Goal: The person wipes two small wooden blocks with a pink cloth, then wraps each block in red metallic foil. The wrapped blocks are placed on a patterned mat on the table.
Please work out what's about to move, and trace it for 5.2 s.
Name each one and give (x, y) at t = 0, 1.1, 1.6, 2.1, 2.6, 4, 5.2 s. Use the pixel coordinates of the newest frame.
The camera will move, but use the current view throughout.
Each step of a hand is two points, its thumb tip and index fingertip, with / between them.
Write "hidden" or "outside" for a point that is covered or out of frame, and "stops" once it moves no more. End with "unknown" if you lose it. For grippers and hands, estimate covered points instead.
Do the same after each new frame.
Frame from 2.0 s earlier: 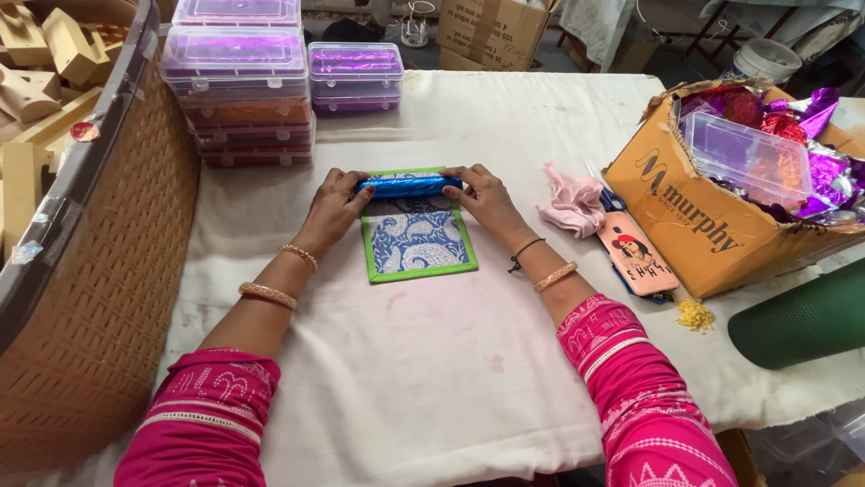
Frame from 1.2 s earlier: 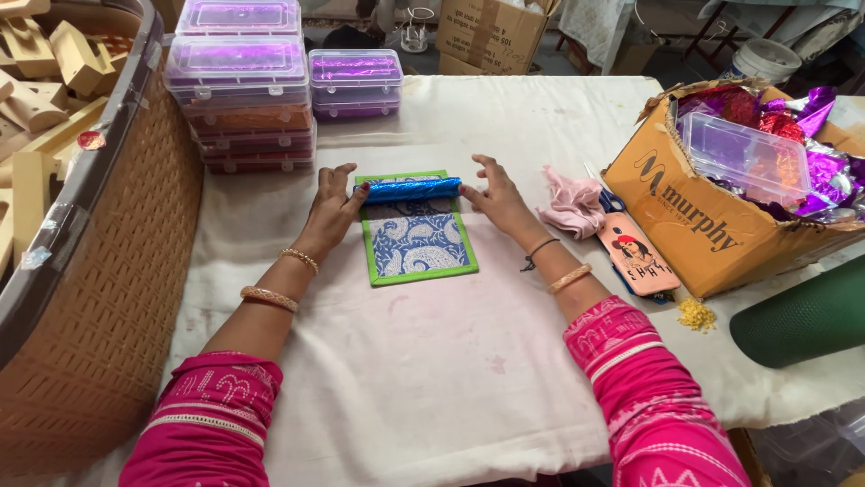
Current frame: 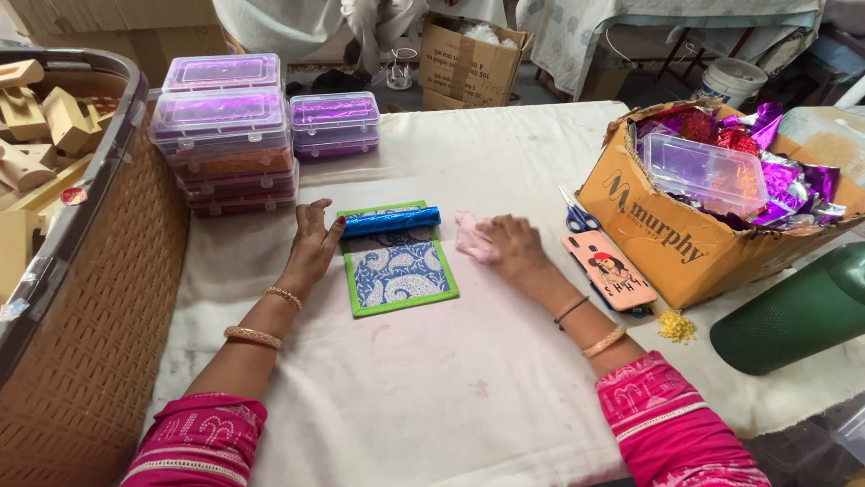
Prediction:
pink cloth: (476, 237) (502, 255) (413, 234) (516, 227) (494, 228) (492, 235) (412, 270)
left hand: (344, 218)/(331, 202) (605, 196)/(607, 188) (618, 191)/(622, 162) (458, 140)/(464, 115) outside outside/(30, 129) (407, 289)/(404, 247)
right hand: (484, 253)/(482, 228) (503, 252)/(496, 217) (529, 252)/(523, 223) (527, 252)/(513, 226) (508, 253)/(494, 230) (505, 255)/(500, 239) (432, 285)/(411, 273)

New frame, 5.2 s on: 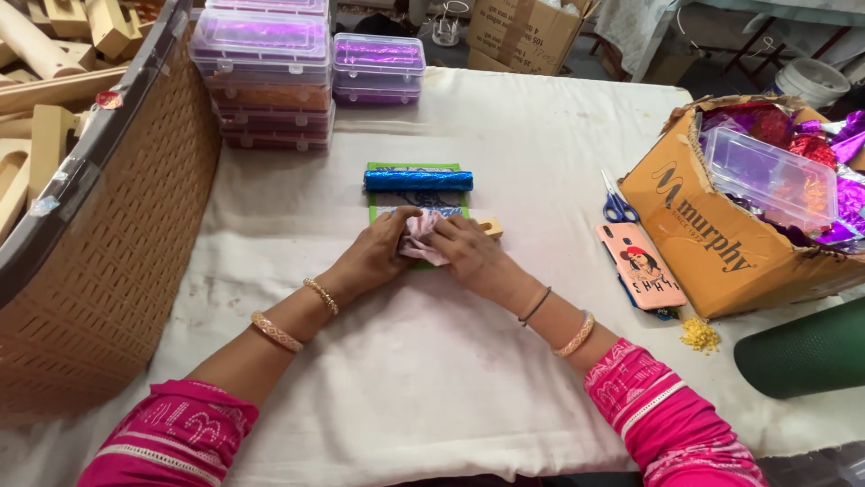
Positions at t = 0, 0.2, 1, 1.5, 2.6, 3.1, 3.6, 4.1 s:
pink cloth: (423, 237) (453, 228) (450, 241) (502, 223) (508, 216) (509, 220) stops
slotted wooden block: (473, 231) (433, 243) (440, 259) (435, 232) (424, 220) stops
slotted wooden block: hidden hidden hidden hidden hidden outside outside (332, 203)
left hand: (415, 255)/(417, 212) (415, 259)/(416, 217) (420, 264)/(436, 244) (397, 242)/(399, 219) outside outside outside (303, 248)/(298, 189)
right hand: (441, 255)/(422, 240) (469, 238)/(449, 225) (450, 254)/(454, 242) (509, 223)/(503, 221) (514, 211)/(521, 210) (516, 216)/(522, 213) stops

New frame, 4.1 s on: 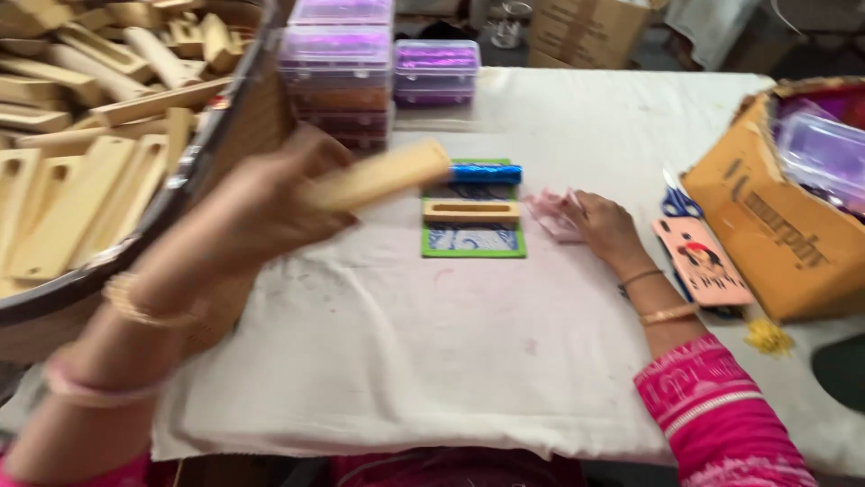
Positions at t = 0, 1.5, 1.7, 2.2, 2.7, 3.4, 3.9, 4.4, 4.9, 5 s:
pink cloth: (556, 215) (467, 247) (512, 251) (479, 240) (564, 225) (560, 223) (546, 224) (559, 229) (477, 227) (495, 231)
slotted wooden block: (472, 211) (472, 211) (472, 211) (472, 211) (472, 211) (479, 209) (476, 217) (479, 226) (461, 227) (466, 228)
slotted wooden block: (378, 179) hidden (480, 263) (499, 236) (477, 231) (482, 233) (482, 233) (480, 236) (457, 239) (465, 240)
left hand: (355, 222)/(352, 169) (462, 283)/(452, 257) (459, 284)/(453, 257) (457, 265)/(453, 246) (447, 233)/(438, 212) (437, 215)/(441, 200) (443, 244)/(445, 227) stops
right hand: (564, 202)/(570, 208) (478, 280)/(464, 264) (525, 271)/(519, 260) (489, 273)/(473, 251) (555, 209)/(576, 217) (544, 216)/(556, 207) (524, 234)/(531, 201) (547, 232)/(545, 215) (485, 238)/(469, 210) (500, 236)/(489, 210)

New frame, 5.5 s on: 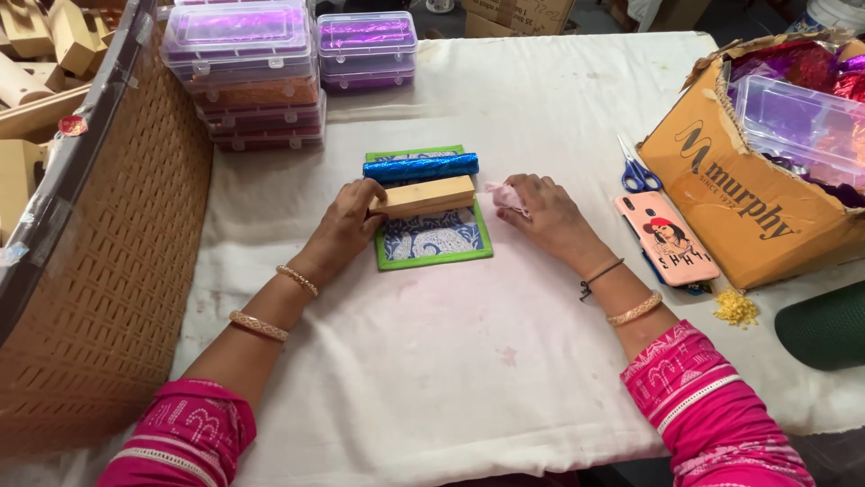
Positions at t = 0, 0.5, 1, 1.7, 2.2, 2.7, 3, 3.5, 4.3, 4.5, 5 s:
pink cloth: (506, 198) (510, 186) (489, 208) (445, 211) (481, 201) (498, 206) (461, 212) (513, 192) (260, 161) (248, 169) (316, 184)
slotted wooden block: (424, 191) (431, 199) (429, 209) (412, 213) (425, 206) (432, 206) (420, 207) (437, 203) (435, 214) (438, 209) (450, 202)
slotted wooden block: (426, 206) (432, 211) (430, 224) (409, 228) (427, 221) (433, 220) (420, 222) (439, 218) (434, 227) (437, 223) (449, 216)
left hand: (386, 217)/(381, 200) (393, 223)/(392, 206) (395, 230)/(394, 210) (396, 236)/(396, 211) (398, 234)/(394, 211) (399, 231)/(395, 213) (396, 230)/(395, 210) (401, 233)/(400, 208) (275, 190)/(261, 167) (280, 209)/(254, 212) (482, 154)/(469, 151)
right hand: (500, 212)/(510, 185) (504, 194)/(512, 177) (476, 221)/(480, 187) (450, 243)/(451, 196) (486, 231)/(483, 184) (504, 216)/(510, 195) (471, 231)/(468, 195) (516, 197)/(520, 179) (486, 212)/(478, 189) (497, 204)/(492, 185) (583, 313)/(600, 308)

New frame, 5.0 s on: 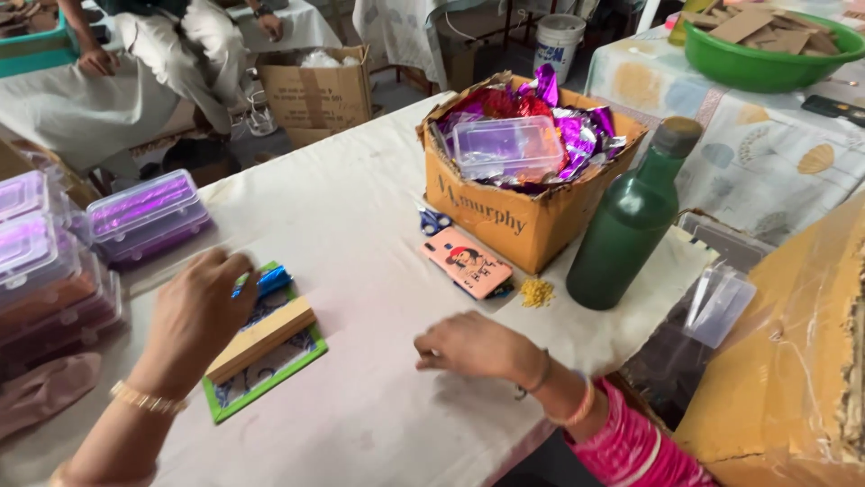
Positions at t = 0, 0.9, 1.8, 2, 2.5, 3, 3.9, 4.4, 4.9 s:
red and silver foil sheet: (497, 103) (495, 102) (504, 91) (504, 95) (508, 81) (497, 69) (403, 259) (385, 314) (395, 360)
left hand: (257, 276)/(247, 277) (463, 97)/(466, 82) (470, 75)/(467, 65) (472, 76)/(471, 70) (473, 43)/(470, 36) (462, 9)/outside (336, 368)/(342, 346) (382, 404)/(382, 392) (381, 465)/(367, 465)
right hand: (417, 366)/(434, 352) (428, 390)/(436, 378) (432, 384)/(441, 374) (432, 383)/(442, 375) (434, 382)/(441, 372) (439, 378)/(443, 370) (480, 294)/(460, 298) (367, 291)/(348, 279) (363, 288)/(357, 288)

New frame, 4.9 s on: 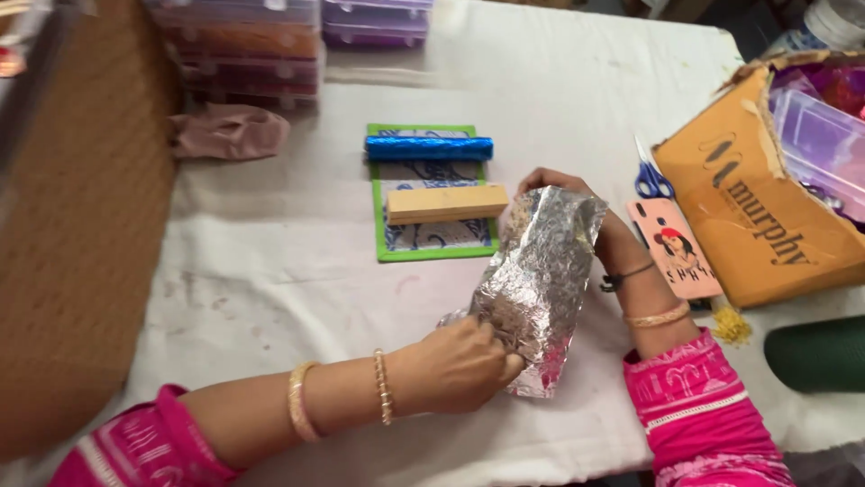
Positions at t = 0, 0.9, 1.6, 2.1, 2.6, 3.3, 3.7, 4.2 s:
slotted wooden block: (446, 199) (409, 208) (499, 118) (437, 183) (393, 232) (418, 218) (417, 223) (428, 222)
slotted wooden block: (447, 214) (412, 222) (488, 127) (419, 196) (393, 248) (420, 235) stops
red and silver foil sheet: (538, 288) (487, 324) (441, 263) (430, 257) (424, 224) (423, 242) (422, 243) (424, 253)
left hand: (493, 377)/(481, 371) (493, 385)/(517, 356) (444, 326)/(468, 282) (428, 302)/(457, 261) (428, 299)/(459, 266) (368, 193)/(358, 183) (360, 190)/(356, 163) (397, 229)/(386, 207)
right hand: (531, 201)/(521, 197) (447, 212)/(449, 182) (516, 168)/(508, 145) (467, 225)/(452, 189) (436, 256)/(420, 221) (451, 239)/(434, 202) (448, 242)/(431, 202) (450, 235)/(446, 198)

